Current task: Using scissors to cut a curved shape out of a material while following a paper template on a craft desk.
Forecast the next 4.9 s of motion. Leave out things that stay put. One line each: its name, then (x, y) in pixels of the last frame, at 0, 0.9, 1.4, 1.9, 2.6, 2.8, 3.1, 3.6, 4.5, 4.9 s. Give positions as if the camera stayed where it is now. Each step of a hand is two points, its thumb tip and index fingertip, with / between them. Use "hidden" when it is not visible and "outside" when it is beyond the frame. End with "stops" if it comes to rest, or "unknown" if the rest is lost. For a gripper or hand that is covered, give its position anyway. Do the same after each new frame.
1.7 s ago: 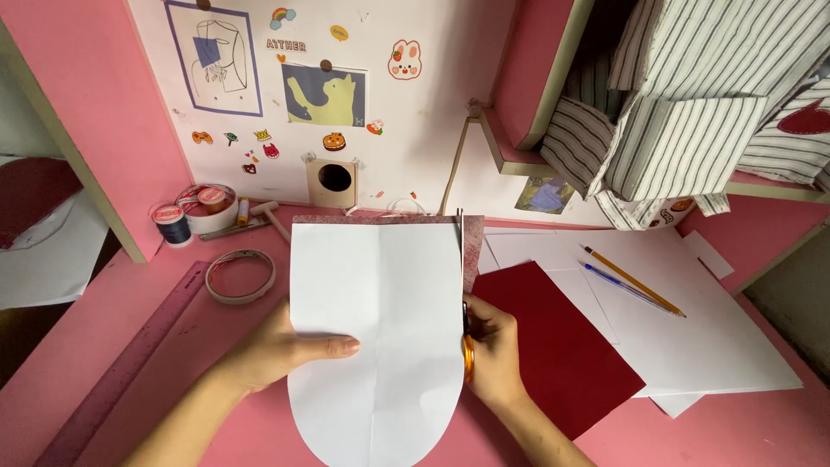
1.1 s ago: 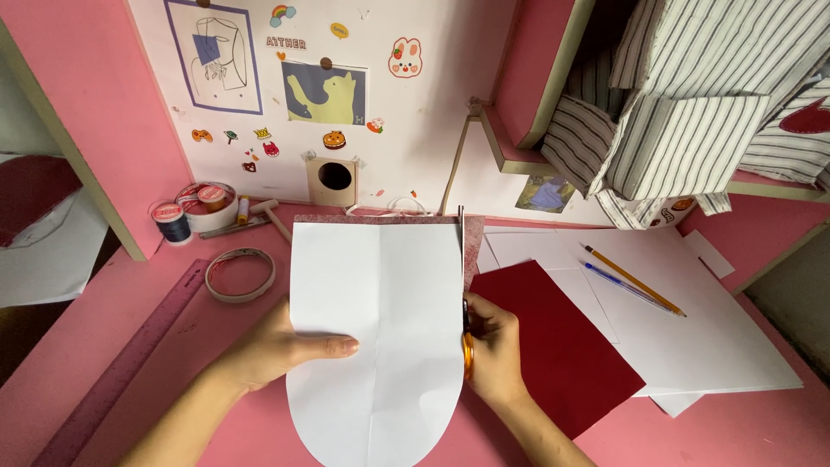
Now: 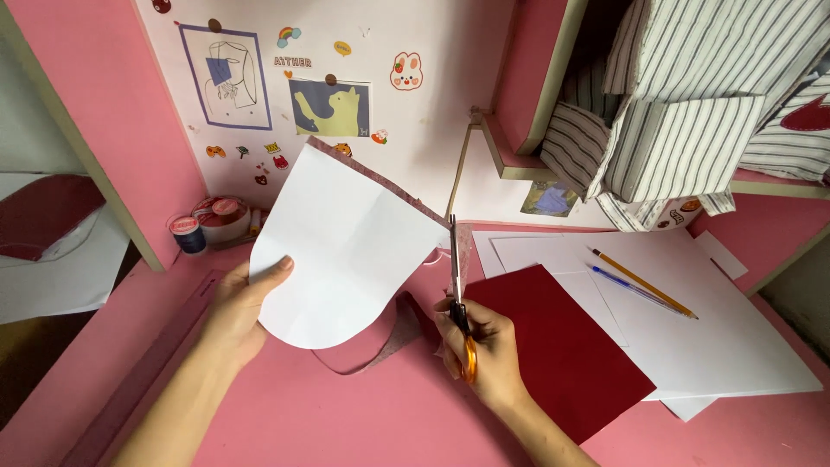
orange-handled scissors: (459, 301) (484, 293) (504, 284) (481, 296) (420, 325) stops
arch-shaped white paper template with backing: (340, 249) (351, 318) (372, 271) (293, 233) (296, 236) (296, 236) (297, 236) (294, 235) stops
left hand: (291, 262)/(297, 250) (290, 285)/(277, 217) (251, 345)/(351, 285) (319, 273)/(312, 258) (339, 287)/(348, 285) (339, 289)/(356, 290) (339, 291)/(356, 291) (338, 287)/(354, 296) (337, 288)/(344, 292) (336, 287)/(343, 298)
right hand: (439, 315)/(433, 319) (444, 325)/(447, 306) (458, 300)/(466, 290) (463, 305)/(444, 293) (401, 341)/(402, 348) (401, 340)/(404, 347) (401, 339)/(404, 345) (400, 339)/(403, 343) (397, 342)/(403, 343) (397, 342)/(409, 351)

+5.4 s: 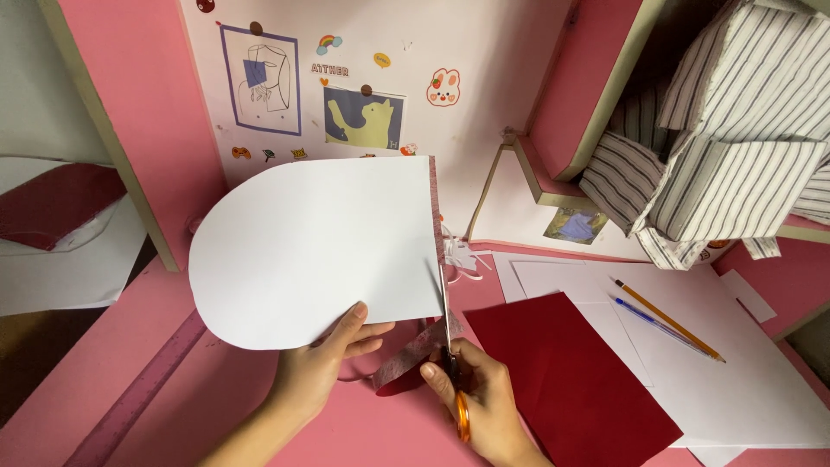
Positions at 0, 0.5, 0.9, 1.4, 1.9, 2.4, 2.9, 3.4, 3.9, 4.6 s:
orange-handled scissors: (449, 345) (450, 344) (448, 341) (463, 341) (464, 340) (463, 337) (468, 339) (468, 334) stops
arch-shaped white paper template with backing: (320, 249) (320, 253) (318, 253) (344, 263) (343, 263) (342, 262) (350, 266) (352, 266) (358, 272) (358, 274)
left hand: (363, 307)/(371, 316) (365, 310)/(376, 327) (363, 308)/(375, 324) (382, 323)/(394, 324) (381, 325)/(397, 332) (379, 324)/(396, 329) (386, 328)/(398, 324) (388, 330)/(398, 328) (396, 334)/(411, 334) (396, 336)/(402, 327)
right hand: (423, 367)/(435, 378) (423, 363)/(436, 377) (422, 362)/(432, 373) (441, 357)/(442, 359) (443, 353)/(442, 363) (443, 352)/(441, 357) (445, 351)/(444, 358) (442, 348)/(442, 354) (449, 346)/(446, 345) (451, 349)/(447, 346)

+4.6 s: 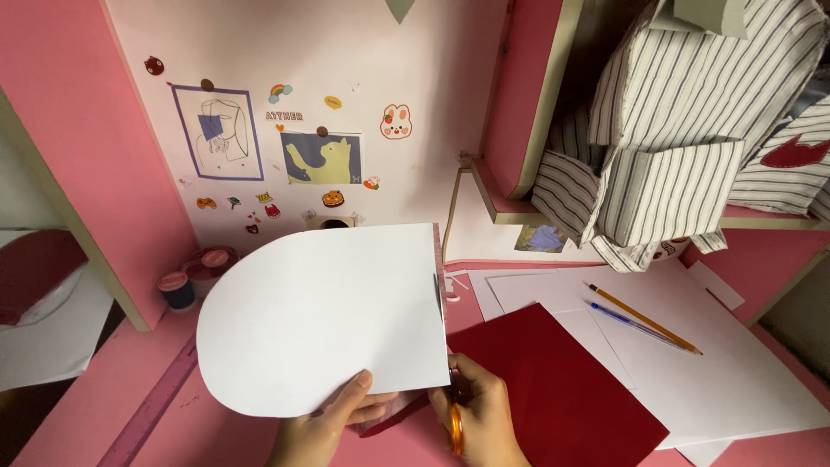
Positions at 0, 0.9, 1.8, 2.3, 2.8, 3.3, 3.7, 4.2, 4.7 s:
orange-handled scissors: (449, 361) (464, 356) (473, 350) (470, 348) (478, 347) (481, 344) (478, 342) (481, 343) (488, 334)
arch-shaped white paper template with backing: (327, 318) (338, 327) (347, 334) (343, 331) (353, 336) (358, 338) (359, 337) (368, 342) (362, 338)
left hand: (369, 377)/(377, 365) (379, 392)/(387, 388) (384, 399)/(396, 403) (382, 400)/(392, 396) (388, 406)/(398, 398) (390, 409)/(399, 401) (388, 404)/(396, 394) (391, 407)/(404, 400) (388, 404)/(400, 403)
right hand: (428, 382)/(424, 380) (438, 388)/(435, 377) (443, 384)/(443, 367) (446, 384)/(441, 359) (451, 378)/(446, 356) (454, 376)/(450, 352) (456, 373)/(448, 346) (457, 368)/(451, 347) (467, 350)/(463, 352)

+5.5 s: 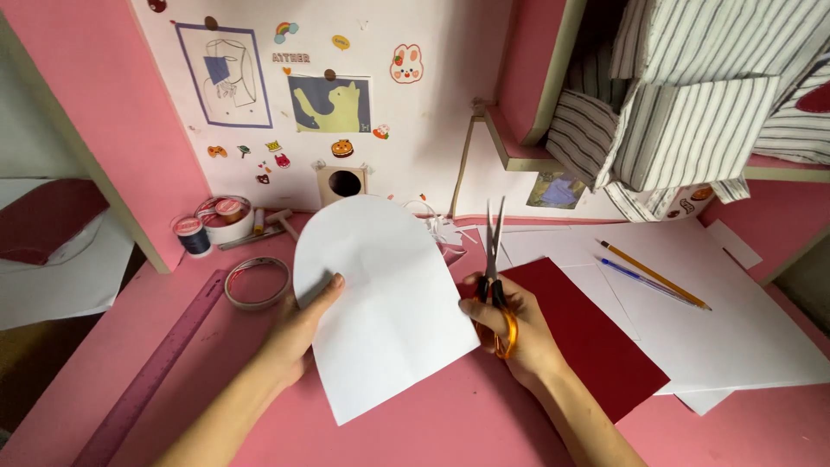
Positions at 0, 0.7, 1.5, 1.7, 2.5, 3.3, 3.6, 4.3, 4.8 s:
orange-handled scissors: (492, 275) (434, 318) (602, 269) (595, 267) (538, 271) (455, 319) (451, 327) (471, 298) (499, 286)
arch-shaped white paper template with backing: (377, 306) (268, 253) (277, 293) (270, 298) (266, 309) stops
long dark red material offcut: hidden (399, 344) (454, 296) (452, 296) (451, 284) (414, 310) (418, 305) (415, 326) (429, 328)
left hand: (342, 279)/(339, 268) (230, 234)/(249, 225) (255, 253)/(236, 274) (250, 278)/(208, 306) (423, 308)/(426, 305) (408, 276)/(397, 303) (406, 289)/(399, 311) (411, 305)/(419, 299) (430, 322)/(408, 340)
right hand: (461, 306)/(461, 290) (445, 346)/(437, 312) (560, 267)/(596, 262) (551, 268)/(585, 256) (500, 286)/(514, 270) (446, 332)/(454, 347) (438, 348)/(444, 350) (445, 313)/(453, 316) (470, 290)/(477, 304)

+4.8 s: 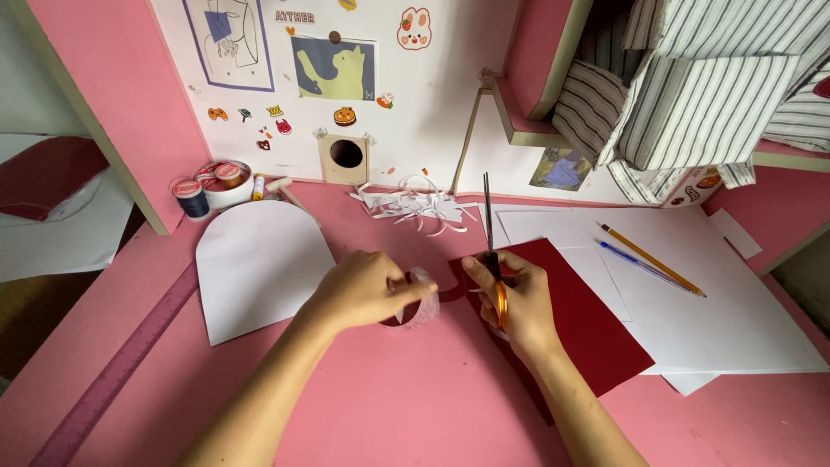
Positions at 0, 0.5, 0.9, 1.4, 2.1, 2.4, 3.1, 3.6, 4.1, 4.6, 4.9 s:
orange-handled scissors: (492, 257) (453, 283) (446, 291) (436, 294) (476, 264) (457, 287) (441, 292) (439, 281) (462, 273) stops
long dark red material offcut: (420, 296) (401, 231) (411, 246) (402, 252) (398, 250) (409, 246) (417, 255) (398, 271) (376, 306) (394, 331) (388, 343)
left hand: (421, 289)/(399, 306) (390, 223)/(397, 238) (401, 252)/(405, 263) (382, 248)/(370, 266) (387, 269)/(391, 275) (378, 230)/(385, 242) (406, 243)/(403, 269) (403, 230)/(384, 266) (350, 274)/(348, 262) (376, 287)/(399, 293) (386, 299)/(378, 313)
right hand: (462, 259)/(468, 274) (429, 302)/(434, 294) (424, 312)/(433, 305) (419, 319)/(427, 311) (455, 273)/(451, 272) (434, 311)/(434, 295) (417, 312)/(428, 317) (416, 299)/(430, 308) (437, 288)/(440, 291) stops

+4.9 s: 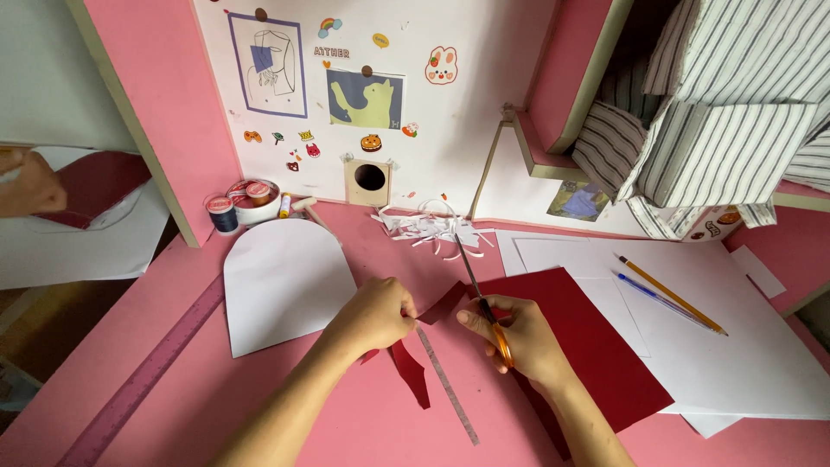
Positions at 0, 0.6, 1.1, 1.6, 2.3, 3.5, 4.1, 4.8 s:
orange-handled scissors: (481, 301) (473, 331) (476, 330) (467, 319) (478, 304) (532, 283) (543, 276) (547, 269)
long dark red material offcut: (405, 366) (376, 319) (379, 331) (388, 333) (407, 321) (460, 316) (491, 237) (491, 237)
left hand: (404, 322)/(397, 335) (404, 273)/(407, 287) (396, 287)/(362, 276) (424, 272)/(427, 271) (411, 266)/(416, 280) (433, 287)/(418, 293) (435, 303)/(447, 299) (408, 222)/(434, 243)
right hand: (457, 315)/(462, 321) (460, 369)/(482, 362) (459, 355)/(471, 350) (449, 343)/(443, 333) (456, 320)/(458, 316) (506, 283)/(510, 303) (521, 276)/(519, 287) (540, 285)/(554, 283)

